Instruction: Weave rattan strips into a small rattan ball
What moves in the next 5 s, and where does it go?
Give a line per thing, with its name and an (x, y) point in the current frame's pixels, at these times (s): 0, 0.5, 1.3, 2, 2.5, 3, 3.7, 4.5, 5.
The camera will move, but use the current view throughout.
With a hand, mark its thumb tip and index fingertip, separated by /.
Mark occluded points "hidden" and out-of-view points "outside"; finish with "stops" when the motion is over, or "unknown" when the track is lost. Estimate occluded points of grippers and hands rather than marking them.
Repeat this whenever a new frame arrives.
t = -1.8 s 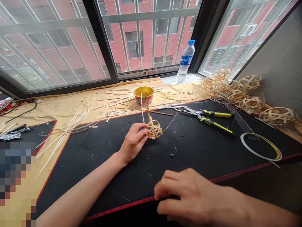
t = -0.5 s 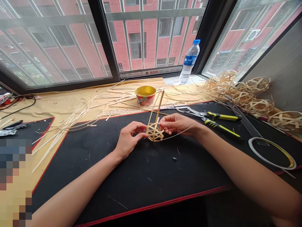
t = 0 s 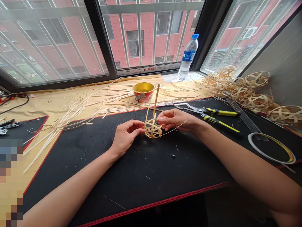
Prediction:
left hand: (147, 129)/(145, 126) (145, 126)/(145, 125) (144, 126)/(144, 125) (143, 127)/(144, 126) (143, 127)/(143, 127) (143, 128)/(151, 122) (142, 128)/(152, 121) (143, 128)/(154, 121) (144, 127)/(145, 116)
right hand: (157, 121)/(160, 123) (160, 124)/(158, 122) (157, 122)/(158, 121) (155, 121)/(156, 121) (156, 121)/(154, 120) (158, 120)/(158, 122) stops

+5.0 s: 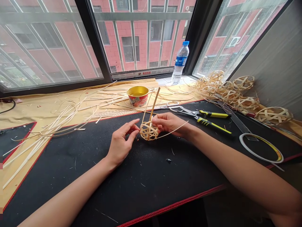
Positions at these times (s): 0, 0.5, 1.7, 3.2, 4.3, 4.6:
partly woven rattan ball with loose strip ends: (149, 131) (149, 130) (144, 124) (138, 126) (146, 124) (146, 125)
left hand: (139, 132)/(140, 120) (140, 132)/(141, 120) (135, 131)/(135, 121) (139, 131)/(141, 134) (139, 132)/(133, 121) (138, 133)/(134, 122)
right hand: (150, 121)/(154, 125) (152, 120)/(155, 125) (151, 126)/(149, 117) (144, 134)/(141, 135) (150, 116)/(151, 113) (150, 115)/(148, 118)

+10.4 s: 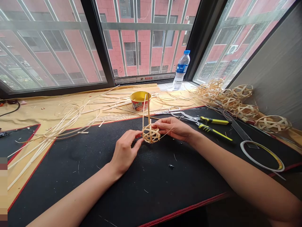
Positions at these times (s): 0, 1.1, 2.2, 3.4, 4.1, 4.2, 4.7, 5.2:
left hand: (142, 139)/(144, 135) (144, 139)/(148, 135) (144, 139)/(146, 135) (151, 141)/(147, 129) (146, 132)/(144, 137) (148, 132)/(145, 139) (150, 134)/(146, 142) (147, 129)/(145, 143)
right hand: (155, 124)/(155, 128) (156, 125)/(155, 128) (157, 126)/(156, 129) (158, 130)/(158, 133) (157, 131)/(158, 136) (156, 131)/(159, 135) (158, 131)/(159, 137) (156, 133)/(158, 140)

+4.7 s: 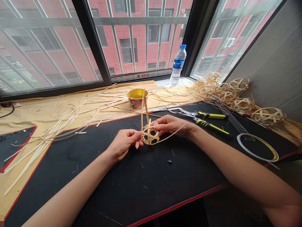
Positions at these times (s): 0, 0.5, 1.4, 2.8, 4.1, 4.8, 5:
left hand: (148, 131)/(144, 139) (144, 127)/(143, 140) (148, 129)/(141, 144) (146, 127)/(142, 142) (146, 132)/(144, 140) (146, 135)/(146, 139) (145, 133)/(145, 137)
right hand: (155, 128)/(157, 134) (153, 130)/(155, 136) (150, 130)/(151, 131) (150, 129)/(152, 134) (151, 128)/(154, 132) (154, 130)/(158, 133) (153, 128)/(156, 131)

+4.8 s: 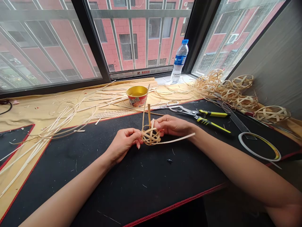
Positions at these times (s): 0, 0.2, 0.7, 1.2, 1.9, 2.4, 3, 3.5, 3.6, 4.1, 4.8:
partly woven rattan ball with loose strip ends: (151, 135) (150, 134) (150, 132) (149, 137) (149, 137) (148, 137) (148, 136) (146, 136) (146, 137) (144, 135) (143, 132)
left hand: (146, 134)/(145, 138) (145, 132)/(145, 136) (146, 132)/(146, 135) (148, 132)/(145, 136) (149, 136)/(143, 141) (146, 134)/(143, 139) (143, 133)/(141, 140) (137, 135)/(145, 138) (136, 136)/(145, 138) (135, 134)/(141, 133) (136, 133)/(138, 132)
right hand: (154, 129)/(158, 131) (153, 127)/(156, 130) (154, 125)/(157, 129) (154, 134)/(157, 137) (146, 143)/(159, 135) (143, 140)/(153, 132) (142, 138)/(139, 131) (141, 139)/(140, 132) (141, 139)/(140, 132) (153, 146)/(140, 128) (150, 134)/(152, 130)

